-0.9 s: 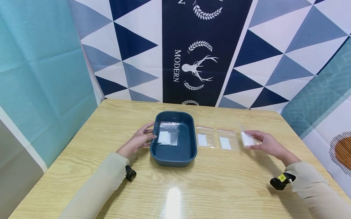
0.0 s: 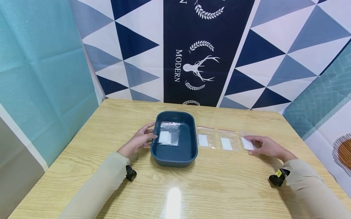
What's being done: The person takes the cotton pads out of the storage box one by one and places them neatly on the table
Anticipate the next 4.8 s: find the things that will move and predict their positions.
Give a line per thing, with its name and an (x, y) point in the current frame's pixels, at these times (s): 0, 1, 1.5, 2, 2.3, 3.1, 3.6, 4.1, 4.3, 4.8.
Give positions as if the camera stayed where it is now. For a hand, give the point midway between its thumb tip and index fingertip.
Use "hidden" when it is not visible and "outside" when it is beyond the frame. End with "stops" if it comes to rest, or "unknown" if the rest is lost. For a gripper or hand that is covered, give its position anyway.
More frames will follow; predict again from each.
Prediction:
right hand: (252, 145) (251, 131) (241, 125) (228, 118) (219, 115) (203, 106) (193, 100) (183, 100) (178, 103) (169, 117)

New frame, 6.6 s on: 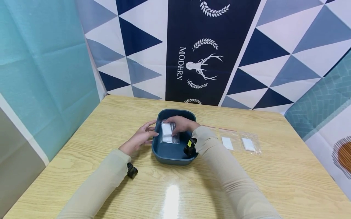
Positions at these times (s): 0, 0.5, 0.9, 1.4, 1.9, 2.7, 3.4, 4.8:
cotton pad in clear zip bag: (168, 128) (172, 121) (177, 120) (184, 125) (200, 129) (215, 151) (211, 167) (210, 170)
right hand: (173, 129) (176, 121) (180, 120) (188, 124) (203, 128) (218, 149) (215, 166) (216, 149)

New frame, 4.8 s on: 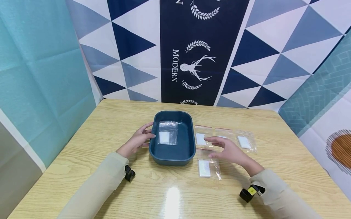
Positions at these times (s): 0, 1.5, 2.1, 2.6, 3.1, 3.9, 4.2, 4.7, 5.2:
right hand: (212, 147) (189, 119) (181, 111) (176, 107) (170, 113) (168, 129) (167, 134) stops

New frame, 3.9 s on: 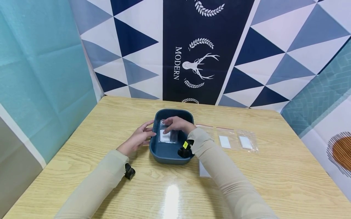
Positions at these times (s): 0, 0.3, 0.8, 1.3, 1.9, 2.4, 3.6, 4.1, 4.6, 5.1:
cotton pad in clear zip bag: (167, 134) (166, 134) (166, 133) (166, 131) (166, 126) (169, 122) (196, 126) (212, 134) (228, 151) (235, 163)
right hand: (169, 128) (168, 133) (170, 134) (170, 133) (170, 128) (172, 123) (198, 126) (215, 135) (231, 151) (238, 163)

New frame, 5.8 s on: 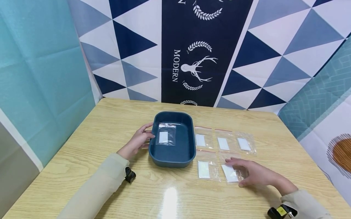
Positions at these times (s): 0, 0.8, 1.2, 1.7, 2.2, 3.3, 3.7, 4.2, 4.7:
right hand: (237, 175) (231, 154) (222, 145) (209, 136) (201, 128) (184, 108) (182, 109) (170, 119) (168, 133)

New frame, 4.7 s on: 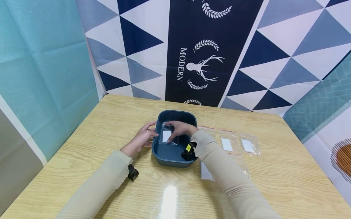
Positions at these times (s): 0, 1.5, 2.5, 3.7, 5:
cotton pad in clear zip bag: (169, 134) (168, 127) (173, 120) (205, 137) (259, 166)
right hand: (172, 132) (174, 128) (179, 122) (211, 137) (265, 167)

